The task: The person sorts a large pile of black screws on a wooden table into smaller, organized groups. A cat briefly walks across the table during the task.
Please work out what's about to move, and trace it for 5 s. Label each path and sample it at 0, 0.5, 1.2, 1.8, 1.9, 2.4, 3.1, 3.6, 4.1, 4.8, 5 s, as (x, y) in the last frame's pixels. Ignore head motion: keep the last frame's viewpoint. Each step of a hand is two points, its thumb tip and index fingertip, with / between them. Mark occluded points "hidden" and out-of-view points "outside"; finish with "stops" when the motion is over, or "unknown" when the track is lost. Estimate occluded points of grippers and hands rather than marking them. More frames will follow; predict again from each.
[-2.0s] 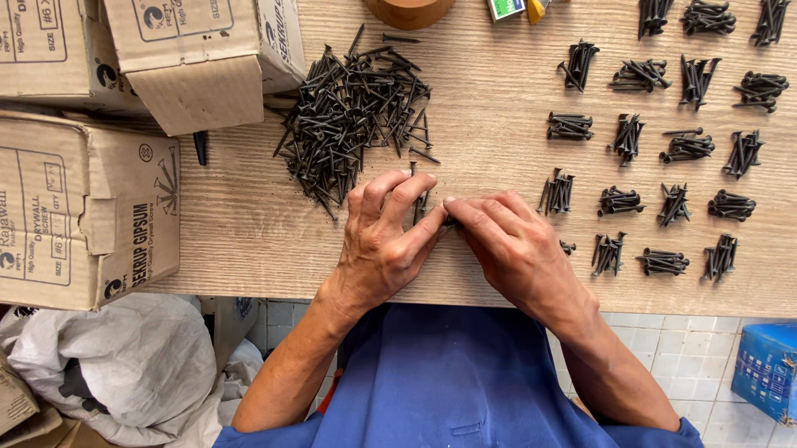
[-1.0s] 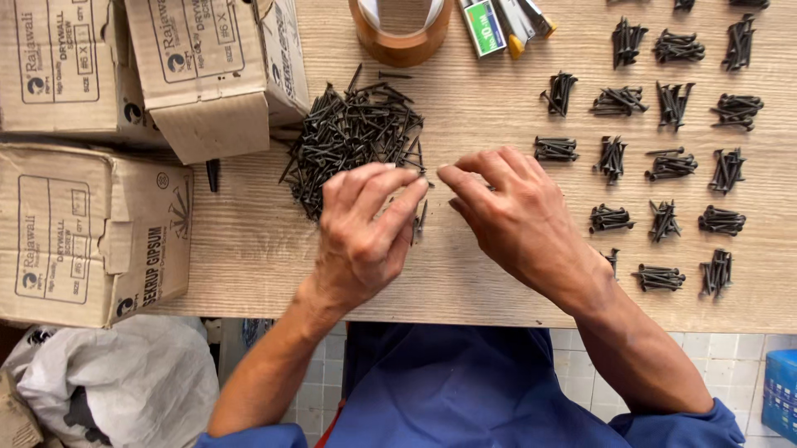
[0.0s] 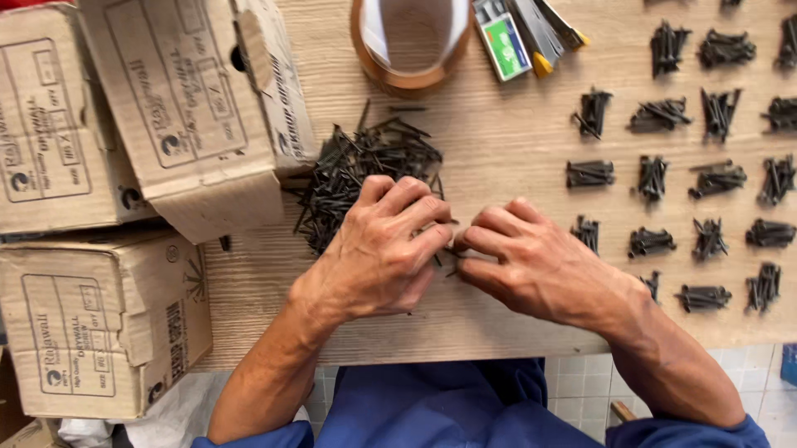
bunch of black screws: hidden hidden (494, 275) (482, 282) (478, 282) (479, 276) (485, 277) (494, 274) (492, 288) (506, 276) (502, 265)
left hand: (426, 248)/(442, 242) (447, 278)/(451, 256) (423, 280)/(440, 253) (444, 265)/(448, 264) (460, 265)/(456, 268) (448, 288)/(439, 262) (483, 265)/(469, 264) (471, 272)/(473, 278) (488, 281)/(476, 266) (482, 277)/(484, 276) (465, 274)/(456, 275)
right hand: (464, 268)/(479, 272) (481, 280)/(489, 278) (495, 284)/(503, 274) (484, 281)/(505, 281) (479, 282)/(499, 280) (483, 275)/(506, 269) (503, 266)/(515, 271) (515, 261)/(527, 266) (500, 282)/(499, 266) (515, 266)/(528, 265) (513, 273)/(529, 262)

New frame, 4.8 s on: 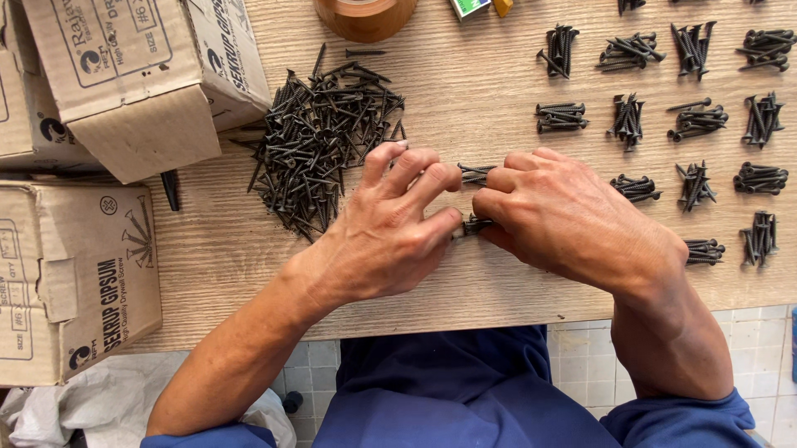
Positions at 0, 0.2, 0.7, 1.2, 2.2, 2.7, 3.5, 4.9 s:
bunch of black screws: (474, 225) (473, 222) (475, 219) (471, 218) (465, 196) (463, 185) (483, 72) (490, 66)
left hand: (445, 221)/(446, 219) (427, 219)/(418, 221) (420, 238)/(412, 210) (448, 209)/(438, 222) (444, 207)/(437, 213) (445, 186)/(437, 203) (446, 190)/(429, 201) (457, 80)/(448, 50)
right hand: (487, 221)/(500, 219) (485, 229)/(501, 216) (485, 234)/(507, 212) (480, 224)/(498, 213) (478, 194)/(491, 193) (497, 177)/(497, 192) (500, 66)/(507, 86) (504, 61)/(519, 61)

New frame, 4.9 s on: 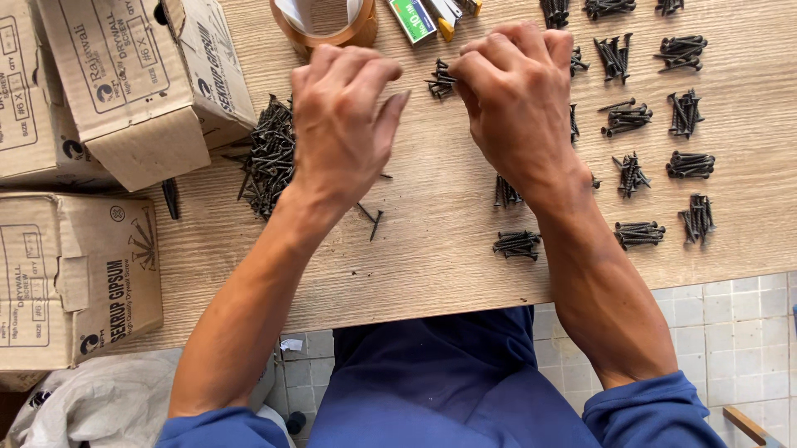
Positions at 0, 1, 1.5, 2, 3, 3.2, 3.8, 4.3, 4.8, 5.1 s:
bunch of black screws: hidden (380, 174) (414, 205) (384, 203) (394, 202) (426, 183) (435, 185) (415, 181) (395, 177) (393, 178)
left hand: (407, 92)/(396, 68) (365, 200)/(363, 199) (378, 191)/(382, 193) (364, 209)/(355, 205) (366, 195)/(368, 181) (364, 190)/(368, 179) (340, 161)/(338, 146) (326, 165)/(338, 149) (378, 203)/(369, 185) (380, 195)/(371, 186)
right hand: (446, 75)/(457, 74) (407, 166)/(401, 179) (435, 199)/(423, 200) (421, 203)/(395, 208) (399, 194)/(410, 201) (431, 181)/(438, 182) (429, 175)/(438, 163) (386, 165)/(376, 159) (409, 191)/(409, 166) (406, 176)/(410, 171)

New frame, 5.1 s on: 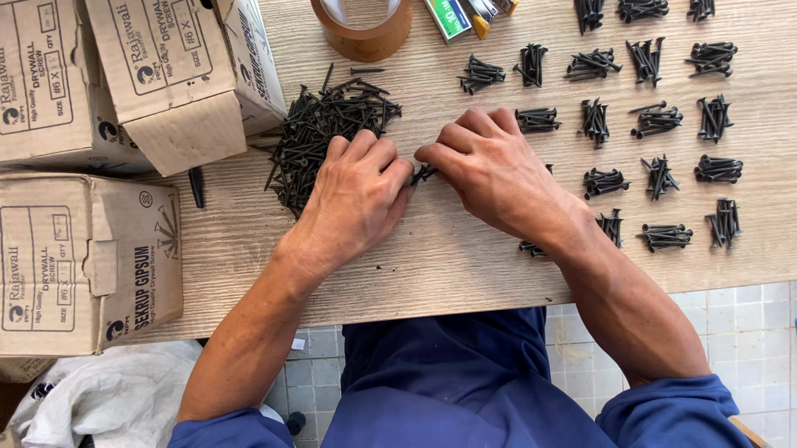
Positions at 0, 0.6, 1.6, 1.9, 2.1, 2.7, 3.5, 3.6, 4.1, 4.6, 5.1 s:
bunch of black screws: (422, 173) (420, 170) (426, 170) (422, 173) (427, 171) (417, 168) (423, 164) (423, 165) (420, 165) (476, 159) (476, 159)
left hand: (408, 191)/(400, 180) (401, 185)/(392, 178) (416, 178)/(407, 171) (416, 180)/(405, 173) (413, 179)/(406, 173) (414, 182)/(414, 155) (415, 184)/(432, 136) (412, 183)/(428, 135) (411, 178)/(430, 134) (466, 181)/(460, 156) (465, 172)/(470, 146)
right hand: (435, 172)/(440, 167) (433, 163)/(444, 164) (416, 142)/(418, 125) (405, 109)/(414, 105) (407, 115)/(410, 113) (430, 153)/(432, 152) (446, 141)/(443, 147) (443, 147)/(441, 150) (427, 163)/(436, 165) (479, 139)/(479, 145) (479, 180)/(488, 158)

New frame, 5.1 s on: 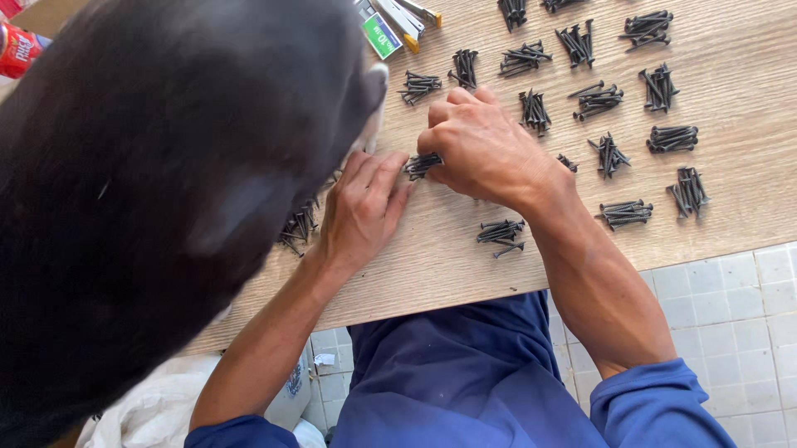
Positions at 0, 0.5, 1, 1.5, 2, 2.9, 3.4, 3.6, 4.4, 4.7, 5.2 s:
bunch of black screws: (422, 164) (428, 160) (435, 162) (435, 162) (442, 158) (437, 160) (439, 163) (440, 163) (430, 165) stops
bunch of black screws: hidden hidden hidden hidden hidden outside outside outside (498, 30) stops
left hand: (407, 178)/(405, 153) (412, 185)/(410, 157) (411, 184)/(404, 155) (428, 186)/(428, 150) (446, 168)/(443, 140) (431, 161)/(435, 146) (429, 159)/(433, 147) (432, 165)/(434, 146) outside outside outside
right hand: (430, 183)/(436, 162) (433, 171)/(435, 156) (435, 153)/(440, 132) (483, 89)/(463, 83) (489, 103)/(476, 101) outside outside outside outside outside outside

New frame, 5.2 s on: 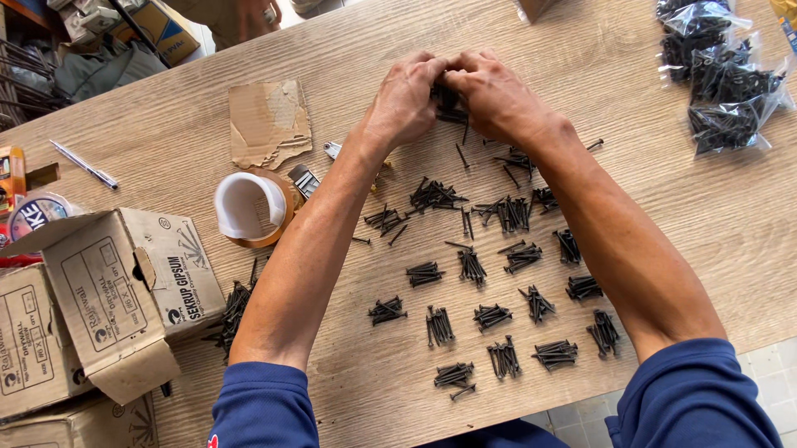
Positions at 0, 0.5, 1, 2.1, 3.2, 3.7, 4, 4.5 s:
bunch of black screws: (386, 310) (386, 310) (386, 310) (386, 310) (386, 310) (386, 310) (386, 310) (369, 279)
bunch of black screws: (447, 97) (453, 113) (456, 121) (461, 135) (459, 122) stops
left hand: (429, 97)/(451, 70) (430, 112)/(459, 80) (419, 161)/(441, 138) (461, 174)/(473, 108) (457, 172)/(464, 89) (443, 171)/(432, 101) (347, 276)/(328, 233) (257, 338)/(252, 320)
right hand: (462, 97)/(436, 76) (472, 116)/(446, 95) (476, 146)/(462, 128) (474, 162)/(455, 150) (474, 152)/(447, 147) (468, 156)/(442, 148) (401, 295)/(377, 284) (370, 285)/(364, 283)

